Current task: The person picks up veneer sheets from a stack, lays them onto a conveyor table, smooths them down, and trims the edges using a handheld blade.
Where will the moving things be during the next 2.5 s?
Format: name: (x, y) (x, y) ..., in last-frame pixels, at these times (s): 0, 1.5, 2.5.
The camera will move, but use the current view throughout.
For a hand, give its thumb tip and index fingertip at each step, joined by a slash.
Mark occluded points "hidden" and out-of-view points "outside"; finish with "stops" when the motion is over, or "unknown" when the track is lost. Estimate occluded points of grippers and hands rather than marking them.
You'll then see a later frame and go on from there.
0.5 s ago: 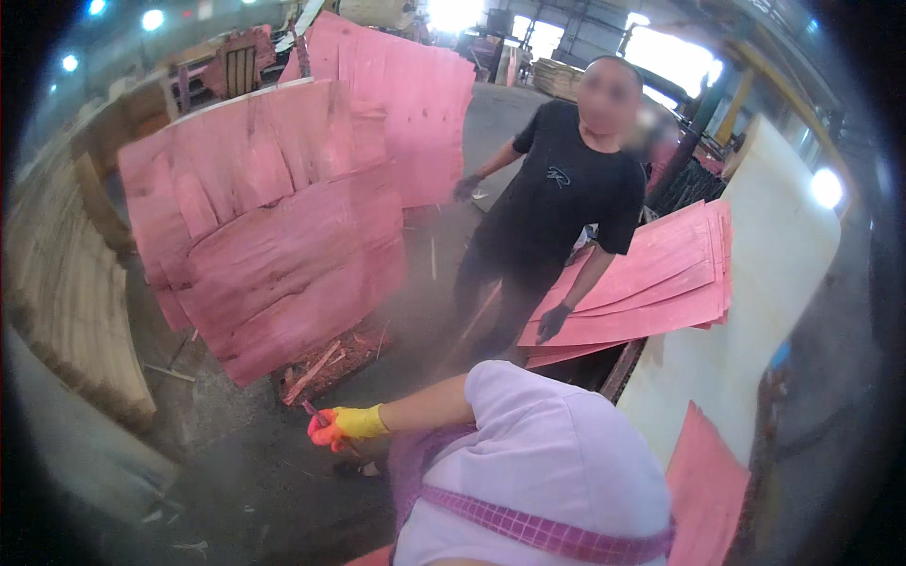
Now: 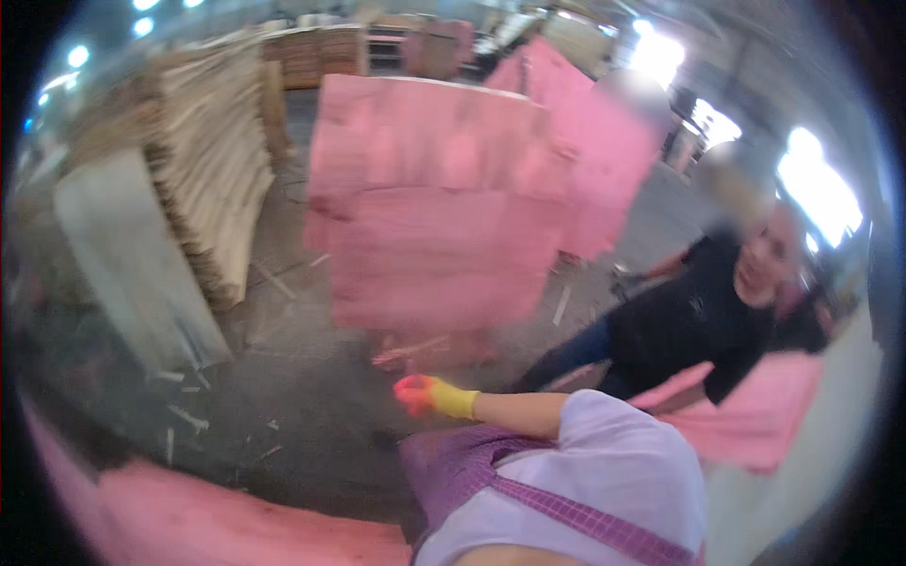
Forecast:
small handheld blade: (408, 385) (150, 544) (144, 541)
long narrow pink veneer strip: hidden (205, 541) (215, 502)
left hand: (284, 523)/(257, 500) (230, 551)/outside (225, 495)/(227, 500)
right hand: (401, 397)/(396, 392) (154, 542)/(144, 547) (144, 533)/(150, 540)

